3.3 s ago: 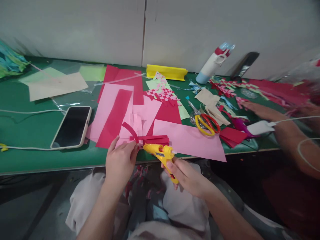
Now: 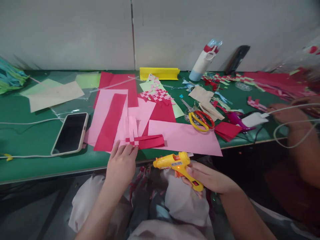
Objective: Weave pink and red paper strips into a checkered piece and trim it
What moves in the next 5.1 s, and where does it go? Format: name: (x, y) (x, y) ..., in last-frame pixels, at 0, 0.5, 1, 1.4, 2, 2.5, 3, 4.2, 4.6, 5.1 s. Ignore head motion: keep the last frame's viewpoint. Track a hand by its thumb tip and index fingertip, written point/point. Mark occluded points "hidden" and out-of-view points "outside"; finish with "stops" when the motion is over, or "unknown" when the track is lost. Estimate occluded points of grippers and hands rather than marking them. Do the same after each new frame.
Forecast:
yellow hot glue gun: (178, 165) (198, 148) (195, 136) (188, 141) (171, 147) (157, 142) (155, 143) (155, 143) (159, 140) (175, 146)
woven pink and red paper strips: (135, 140) (135, 140) (137, 135) (138, 134) (137, 136) stops
left hand: (132, 155)/(138, 147) (130, 149)/(135, 145) (141, 141)/(138, 140) (143, 138)/(139, 138) (136, 134)/(134, 137) (133, 135)/(132, 138) (133, 135)/(132, 139) (134, 135)/(132, 139) (133, 135)/(132, 138) (131, 140)/(135, 138)
right hand: (184, 168)/(177, 178) (204, 151)/(189, 159) (201, 140)/(187, 146) (194, 145)/(187, 156) (178, 148)/(169, 158) (159, 143)/(157, 154) (158, 144)/(161, 157) (156, 145)/(160, 155) (161, 141)/(165, 153) (179, 146)/(177, 159)

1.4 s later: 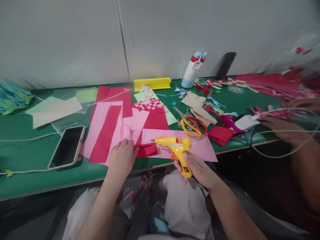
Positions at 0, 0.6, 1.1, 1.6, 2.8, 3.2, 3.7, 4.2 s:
yellow hot glue gun: (177, 149) (160, 155) (147, 151) (146, 152) (145, 152) (149, 149) (164, 155) (166, 157)
left hand: (136, 148)/(132, 148) (128, 145)/(127, 147) (126, 145)/(126, 149) (125, 145)/(126, 149) (127, 145)/(126, 149) (126, 146)/(125, 149) (124, 150)/(129, 148) (123, 153)/(129, 151)
right hand: (182, 153)/(177, 164) (164, 157)/(159, 167) (148, 153)/(148, 164) (148, 154)/(153, 166) (145, 155)/(151, 164) (149, 151)/(155, 162) (166, 155)/(167, 168) (170, 158)/(167, 169)

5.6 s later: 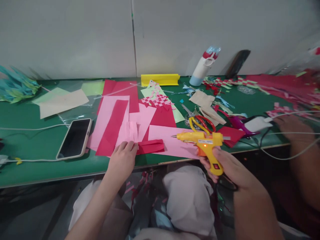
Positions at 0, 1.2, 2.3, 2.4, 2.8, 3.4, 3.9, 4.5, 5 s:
yellow hot glue gun: (206, 145) outside (261, 152) (248, 152) (218, 151) (205, 153) (200, 150) (158, 137) (161, 138)
left hand: (132, 152)/(137, 145) (129, 158)/(135, 152) (136, 137)/(133, 137) (131, 141)/(127, 139) (152, 191)/(151, 193) (152, 187)/(151, 187) (143, 181)/(142, 174) (131, 154)/(124, 154) (133, 150)/(129, 146)
right hand: (209, 146)/(198, 155) outside/(300, 172) (278, 162)/(236, 157) (263, 161)/(226, 156) (227, 157)/(203, 157) (212, 159)/(191, 160) (208, 156)/(189, 159) (160, 138)/(152, 141) (164, 141)/(156, 146)

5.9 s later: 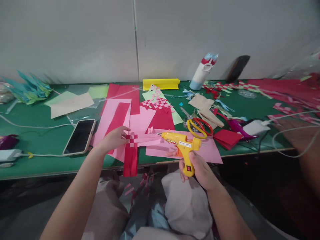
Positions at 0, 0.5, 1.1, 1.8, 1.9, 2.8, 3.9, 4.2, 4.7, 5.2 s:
yellow hot glue gun: (185, 147) (208, 145) (203, 147) (156, 133) (155, 133) (158, 133) (156, 133) (154, 133) (156, 131) (159, 130)
woven pink and red paper strips: (134, 142) (140, 134) (136, 141) (137, 139) (137, 139) stops
left hand: (131, 142)/(131, 132) (135, 130)/(137, 120) (129, 135)/(128, 128) (135, 151)/(140, 144) (135, 151)/(140, 144) (138, 147)/(141, 143) (139, 152)/(142, 141) (140, 148)/(141, 141) (142, 142)/(141, 136) (143, 142)/(141, 138)
right hand: (188, 151)/(185, 168) (214, 149)/(190, 155) (210, 152)/(190, 156) (158, 135)/(152, 139) (156, 135)/(151, 139) (159, 136)/(156, 142) (156, 136)/(155, 142) (155, 135)/(152, 141) (159, 132)/(156, 142) (162, 132)/(158, 142)

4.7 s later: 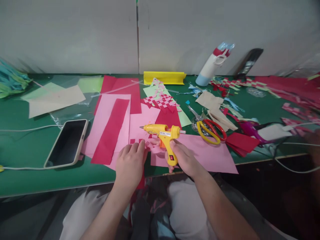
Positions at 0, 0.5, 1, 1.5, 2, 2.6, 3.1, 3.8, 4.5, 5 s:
yellow hot glue gun: (165, 137) (169, 137) (173, 134) (168, 148) (164, 149) (164, 149) (165, 150) (163, 153) (161, 153) (163, 150)
left hand: (146, 150)/(143, 141) (147, 150)/(143, 144) (143, 150)/(141, 144) (132, 147)/(135, 141) stops
right hand: (169, 140)/(164, 151) (174, 141)/(166, 151) (179, 139)/(167, 147) (172, 149)/(169, 164) (167, 151)/(170, 168) (167, 151)/(172, 169) (168, 150)/(171, 169) (165, 157)/(170, 169) (163, 157)/(168, 169) (165, 153)/(170, 166)

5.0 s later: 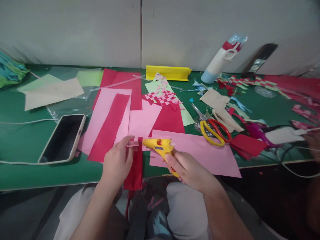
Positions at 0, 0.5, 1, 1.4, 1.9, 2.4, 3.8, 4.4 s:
yellow hot glue gun: (163, 150) (167, 148) (172, 146) (178, 146) (197, 140) (197, 137) (195, 135) (194, 136)
left hand: (129, 146)/(132, 138) (129, 146)/(132, 138) (131, 146)/(133, 138) (131, 145)/(133, 138) (142, 151)/(140, 143) (143, 153)/(142, 145) (141, 152)/(143, 147) (138, 152)/(143, 147)
right hand: (165, 154)/(170, 167) (171, 150)/(170, 165) (175, 149)/(171, 163) (182, 147)/(173, 158) (203, 143)/(190, 151) (201, 140)/(194, 153) (199, 138)/(188, 151) (199, 139)/(191, 155)

